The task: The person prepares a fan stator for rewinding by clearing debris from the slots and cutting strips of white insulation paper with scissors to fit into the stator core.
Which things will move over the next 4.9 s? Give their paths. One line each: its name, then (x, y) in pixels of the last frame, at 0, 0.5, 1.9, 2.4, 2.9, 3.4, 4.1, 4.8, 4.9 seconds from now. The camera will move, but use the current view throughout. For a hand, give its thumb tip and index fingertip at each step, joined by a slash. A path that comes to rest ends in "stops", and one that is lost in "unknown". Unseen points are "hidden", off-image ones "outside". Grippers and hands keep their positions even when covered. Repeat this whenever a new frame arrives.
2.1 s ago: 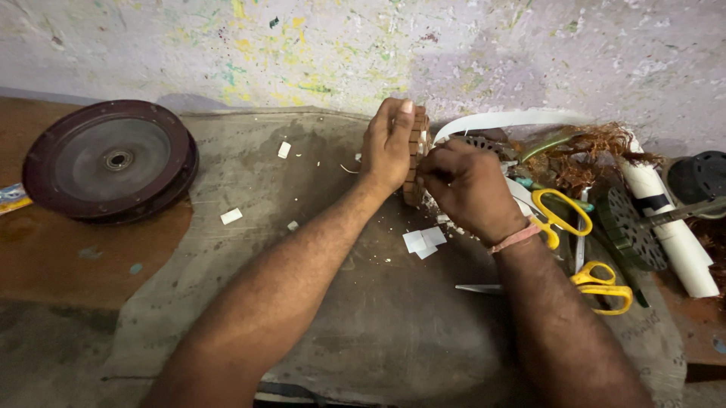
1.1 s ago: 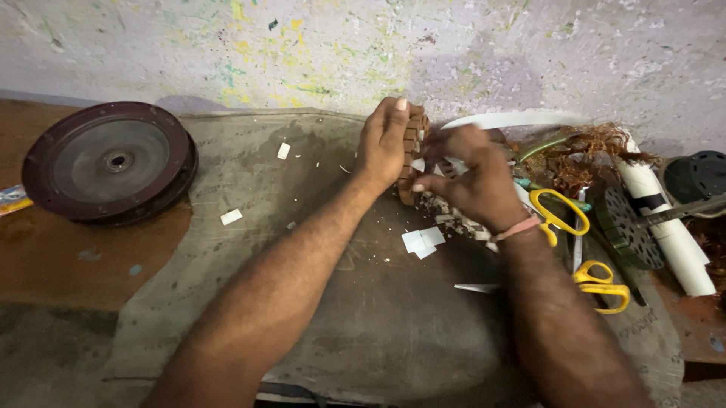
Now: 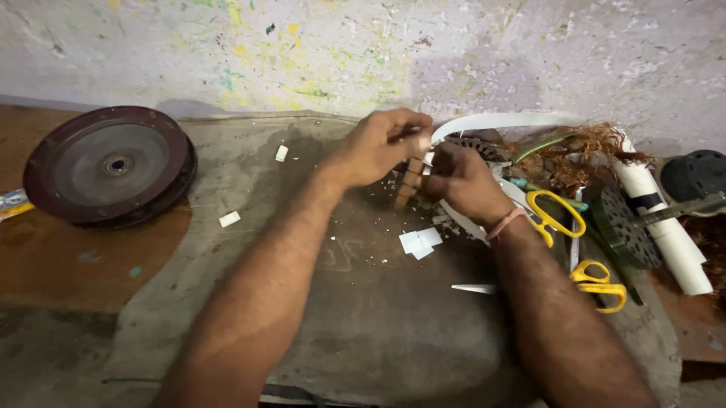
left hand: (430, 142)/(431, 122) (408, 193)/(431, 129) (406, 188)/(425, 134) (407, 190)/(426, 134) (409, 191)/(427, 134) (413, 180)/(412, 105) (402, 168)/(400, 145) stops
right hand: (421, 181)/(413, 160) (428, 190)/(432, 172) (427, 180)/(435, 171) (426, 176)/(430, 171) (423, 179)/(427, 169) (419, 174)/(419, 131) (418, 171)/(419, 122) (419, 163)/(421, 121) (421, 164)/(420, 124)

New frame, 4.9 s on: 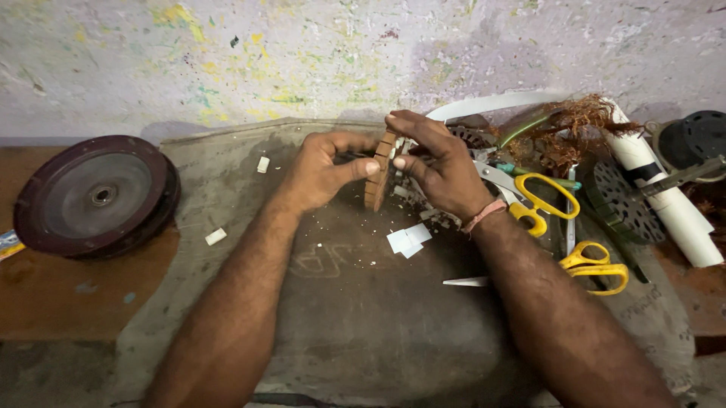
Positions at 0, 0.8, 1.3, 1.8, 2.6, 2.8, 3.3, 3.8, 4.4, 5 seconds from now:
rusty brown slotted fan stator: (380, 170) (383, 170) (382, 170) (377, 164) (379, 164) (374, 160) (376, 162) (381, 164) (366, 151) (369, 153)
left hand: (373, 167)/(376, 146) (378, 167)/(380, 150) (378, 168)/(378, 150) (367, 158)/(372, 141) (370, 156)/(374, 149) (363, 151)/(366, 140) (365, 149)/(371, 140) (371, 155)/(376, 147) (339, 129)/(340, 125) (341, 126)/(336, 115)
right hand: (396, 163)/(390, 122) (397, 160)/(393, 122) (395, 160)/(391, 124) (395, 168)/(397, 149) (406, 173)/(397, 149) (405, 165)/(395, 148) (409, 170)/(391, 150) (415, 168)/(395, 149) (409, 194)/(412, 181) (410, 245)/(401, 225)

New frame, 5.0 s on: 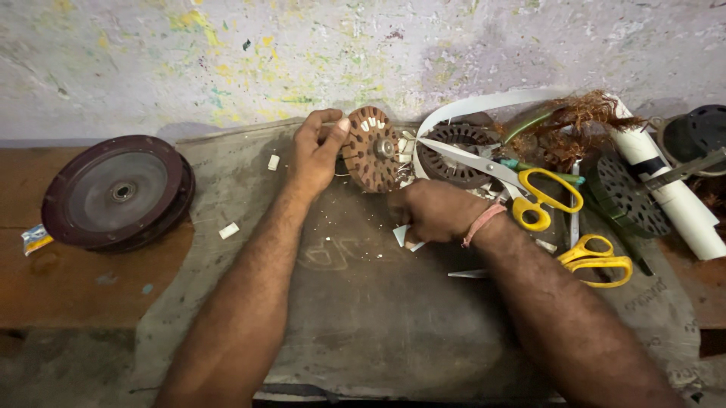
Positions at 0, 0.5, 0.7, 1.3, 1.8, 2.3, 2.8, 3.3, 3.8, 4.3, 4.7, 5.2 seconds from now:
small white insulation paper piece: (400, 235) (402, 233) (402, 238) (407, 169) (426, 207) (445, 242) (463, 276) stops
left hand: (345, 124)/(340, 114) (345, 124)/(341, 115) (344, 123)/(340, 115) (406, 163)/(409, 150) (427, 188)/(441, 173) (452, 248)/(456, 238) (452, 256)/(460, 219) (458, 262)/(452, 255) (454, 260)/(452, 260) (456, 264)/(457, 264) (453, 264)/(455, 262) (447, 268)/(453, 268)
right hand: (412, 240)/(404, 221) (408, 240)/(406, 224) (404, 240)/(405, 233) (414, 171)/(420, 164) (469, 174)/(481, 165) (490, 203)/(494, 196) (477, 270)/(455, 252) (469, 267)/(466, 254) (471, 269)/(462, 251) (470, 270)/(469, 259) (470, 271)/(467, 261) (484, 274)/(476, 267)

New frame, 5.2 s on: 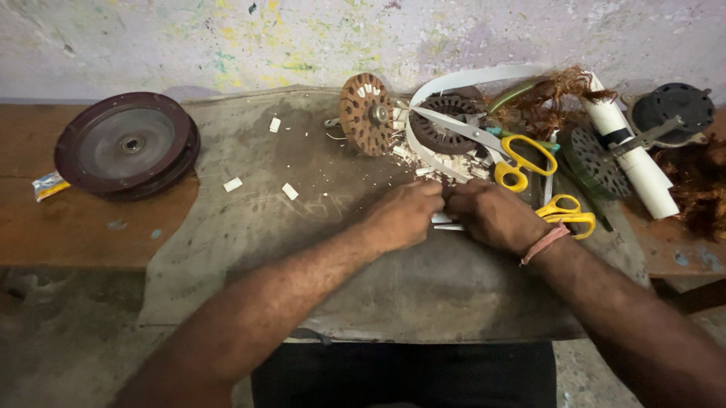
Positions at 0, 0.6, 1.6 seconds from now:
yellow-handled scissors with narrow blades: (554, 216) (566, 214) (585, 246)
left hand: (427, 214)/(432, 214) (438, 218)/(438, 211) (451, 202)/(434, 197)
right hand: (460, 220)/(452, 213) (490, 234)/(469, 214) (486, 213)/(485, 202)

